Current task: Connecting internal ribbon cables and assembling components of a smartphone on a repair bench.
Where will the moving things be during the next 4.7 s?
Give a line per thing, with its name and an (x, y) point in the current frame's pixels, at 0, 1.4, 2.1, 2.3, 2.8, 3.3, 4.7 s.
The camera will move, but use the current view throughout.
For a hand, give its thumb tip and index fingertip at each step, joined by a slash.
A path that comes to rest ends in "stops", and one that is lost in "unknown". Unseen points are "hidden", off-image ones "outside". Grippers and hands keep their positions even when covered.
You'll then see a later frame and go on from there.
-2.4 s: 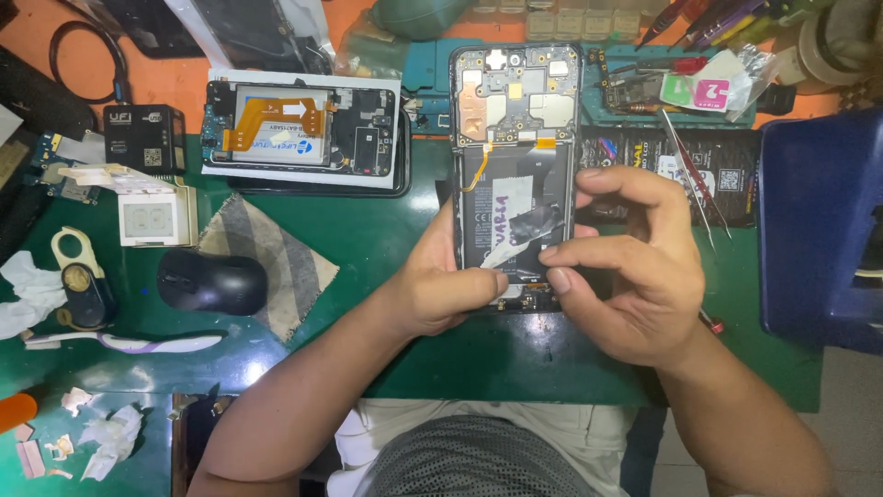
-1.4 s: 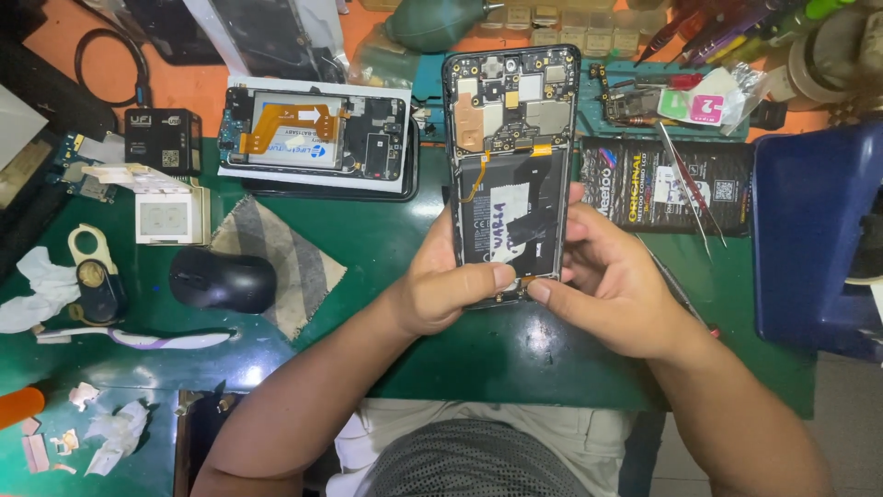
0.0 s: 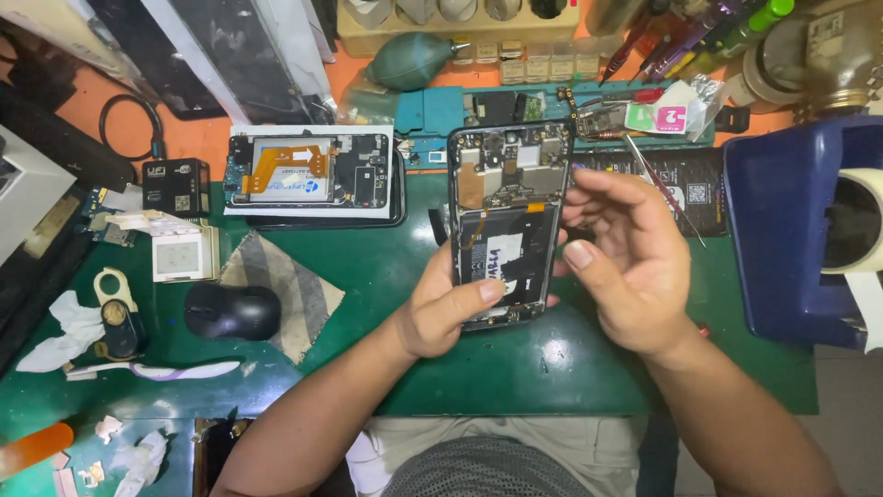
black smartphone with open back: (506, 224) (542, 248) (525, 235) (525, 232) (529, 242) (540, 250) (548, 249)
left hand: (503, 288)/(539, 224) (484, 274)/(569, 248) (470, 249)/(455, 297) (483, 250)/(511, 278) (500, 248)/(545, 252) (509, 257)/(511, 296) (522, 262)/(520, 292)
right hand: (575, 246)/(586, 179) (587, 228)/(583, 226) (602, 312)/(585, 307) (581, 318)/(573, 309) (626, 270)/(634, 231) (532, 256)/(539, 229) (537, 264)/(540, 227)

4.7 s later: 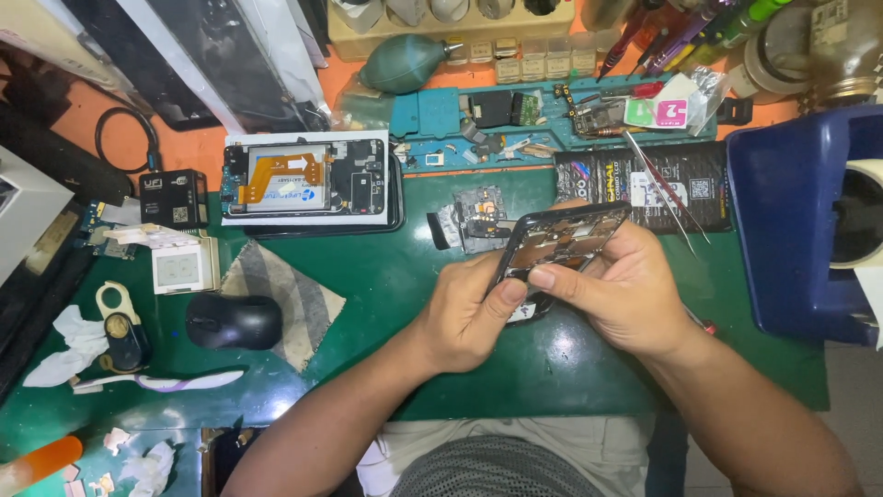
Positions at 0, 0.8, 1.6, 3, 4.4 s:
black smartphone with open back: (549, 255) (552, 268) (500, 234) (502, 236) (524, 255)
left hand: (522, 271)/(521, 300) (518, 272)/(511, 309) (473, 240)/(462, 282) (491, 245)/(488, 270) (512, 242)/(508, 277)
right hand: (538, 269)/(540, 232) (531, 275)/(536, 256) (507, 261)/(525, 215) (536, 252)/(547, 210) (554, 230)/(545, 196)

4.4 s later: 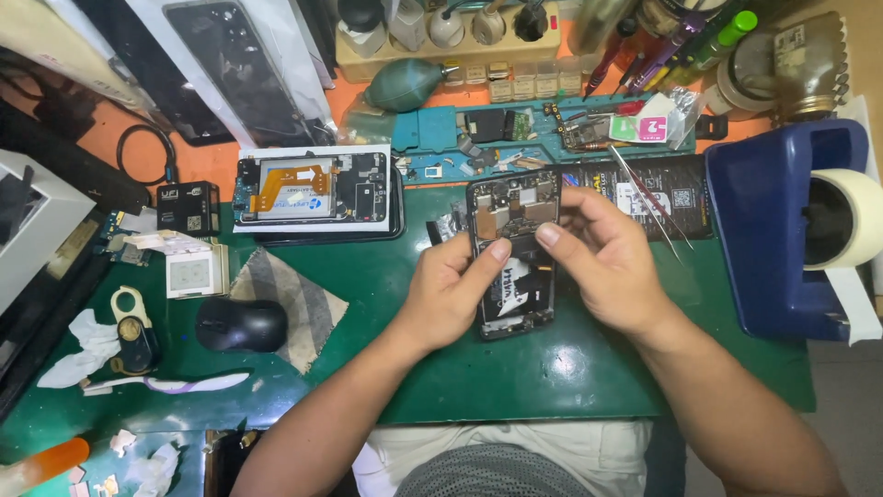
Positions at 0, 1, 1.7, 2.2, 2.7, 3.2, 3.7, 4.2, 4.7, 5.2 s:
black smartphone with open back: (515, 253) (466, 269) (491, 294) (486, 294) (479, 300) (481, 298) (482, 298) (482, 299) (480, 298) (477, 291)
left hand: (504, 240)/(500, 273) (482, 291)/(471, 263) (467, 304)/(465, 287) (473, 296)/(467, 284) (463, 302)/(461, 292) (464, 296)/(461, 287) (465, 297)/(462, 287) stops
right hand: (542, 229)/(534, 199) (518, 293)/(477, 230) (519, 283)/(467, 249) (511, 284)/(456, 255) (502, 293)/(442, 239) (504, 288)/(445, 232) (507, 290)/(446, 234) (507, 291)/(447, 237) (505, 290)/(442, 239) (505, 282)/(438, 236)

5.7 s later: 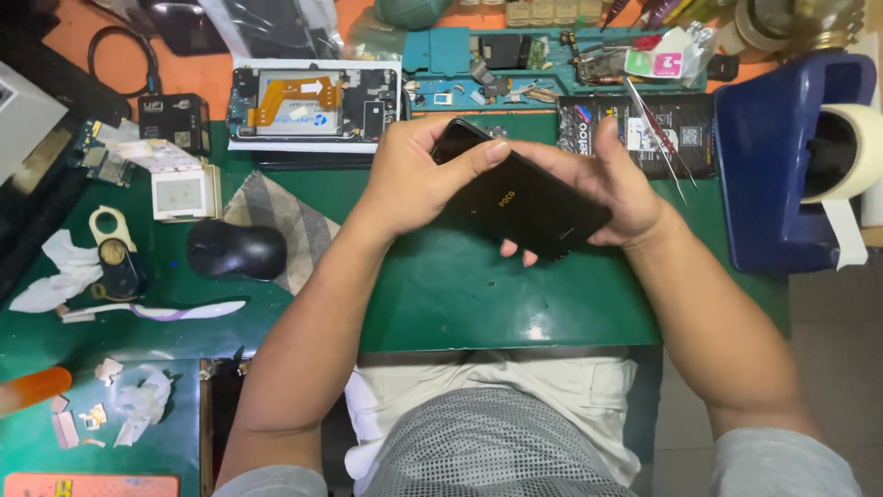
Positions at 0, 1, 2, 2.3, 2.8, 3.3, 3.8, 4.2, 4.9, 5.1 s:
black smartphone with open back: (517, 191) (526, 196) (497, 200) (492, 203) (488, 207) (484, 221) (481, 224) (483, 224) (553, 235) (555, 248)
left hand: (501, 147)/(492, 153) (505, 150)/(497, 155) (469, 233)/(462, 209) (451, 238)/(462, 218) (453, 240)/(461, 223) (456, 228)/(466, 234) (451, 226)/(463, 232) (455, 223)/(463, 229) (524, 248)/(518, 213) (529, 231)/(515, 208)
right hand: (621, 121)/(487, 153) (614, 121)/(488, 170) (503, 254)/(532, 157) (501, 250)/(516, 188) (500, 251)/(499, 183) (488, 271)/(478, 190) (487, 273)/(480, 187) (489, 271)/(479, 188) (569, 275)/(541, 210) (699, 302)/(641, 250)

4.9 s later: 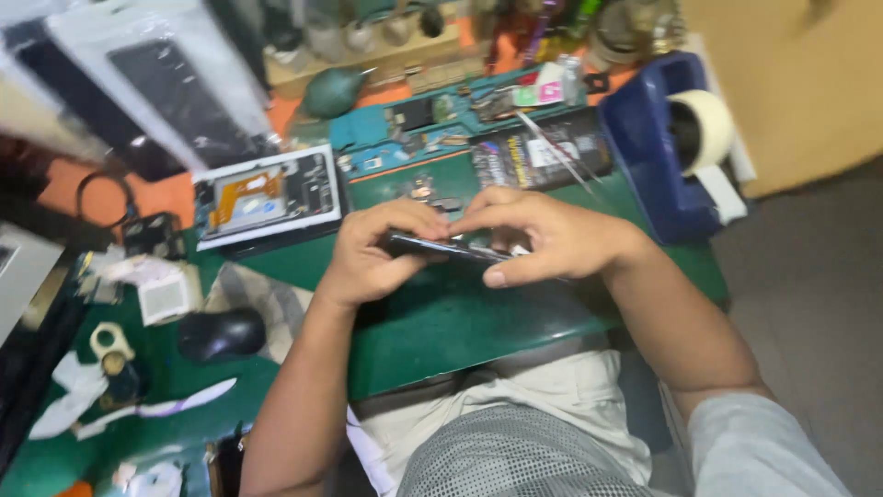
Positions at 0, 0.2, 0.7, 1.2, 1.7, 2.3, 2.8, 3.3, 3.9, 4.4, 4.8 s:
black smartphone with open back: (466, 251) (478, 261) (456, 253) (435, 296) (428, 300) (440, 321) (443, 322) (451, 319) (453, 325) (451, 323) (448, 298)
multi-plug charging cable with blue LED meter: hidden hidden (721, 232) (810, 303) (697, 283) (685, 270) (674, 262) (695, 268) (695, 286) (679, 257) (658, 219)
left hand: (447, 267)/(434, 240) (453, 252)/(434, 237) (418, 259)/(400, 246) (399, 316)/(386, 299) (391, 314)/(385, 293) (402, 318)/(396, 294) (405, 320)/(398, 297) (412, 318)/(400, 303) (414, 322)/(400, 312) (416, 326)/(400, 315) (407, 310)/(397, 287)
right hand: (486, 280)/(453, 233) (586, 276)/(541, 246) (718, 250)/(738, 228) (768, 316)/(770, 319) (646, 389)/(621, 387) (559, 328)/(549, 306) (544, 332)/(548, 314) (556, 323)/(562, 306) (544, 327)/(553, 312) (534, 317)/(541, 284) (520, 285)/(525, 265)

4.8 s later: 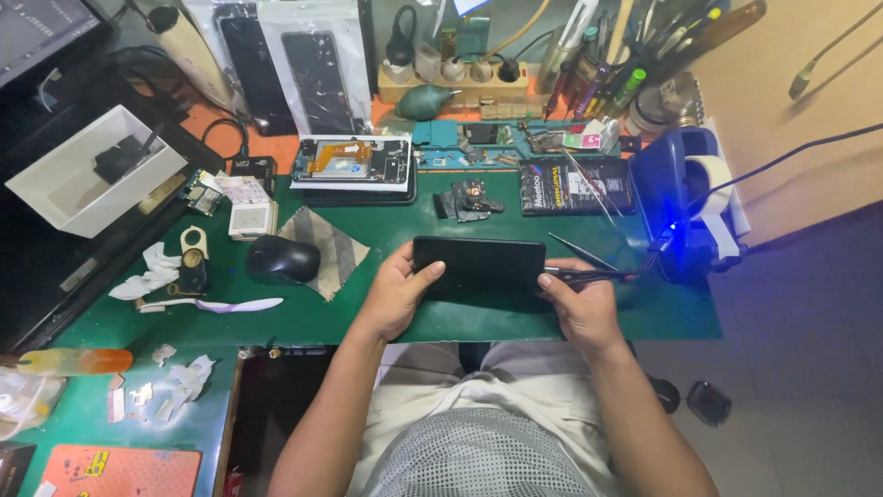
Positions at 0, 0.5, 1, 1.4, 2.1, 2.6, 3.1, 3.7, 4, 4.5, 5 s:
black smartphone with open back: (479, 269) (480, 275) (491, 293) (498, 297) (492, 299) (478, 279) (478, 280) (480, 285) (485, 294) (486, 302) (485, 303)
multi-plug charging cable with blue LED meter: (664, 240) (663, 244) (665, 255) (666, 255) (668, 254) (667, 255) (662, 256) (664, 258) (655, 257) (641, 267) (656, 262)
left hand: (446, 263)/(442, 245) (452, 276)/(443, 250) (466, 311)/(456, 305) (471, 312)/(461, 279) (467, 304)/(464, 286) (448, 283)/(441, 276) (429, 272)/(430, 279) (458, 289)/(451, 278) (455, 310)/(451, 307) (458, 321)/(456, 317) (465, 319)/(463, 319)
right hand: (540, 277)/(546, 263) (542, 284)/(550, 267) (544, 303)/(560, 291) (544, 308)/(562, 292) (542, 299)/(556, 289) (537, 296)/(541, 276) (539, 293)/(543, 273) (537, 288)/(544, 271) (560, 306)/(557, 267) (621, 326)/(628, 315) (589, 261)/(589, 254)

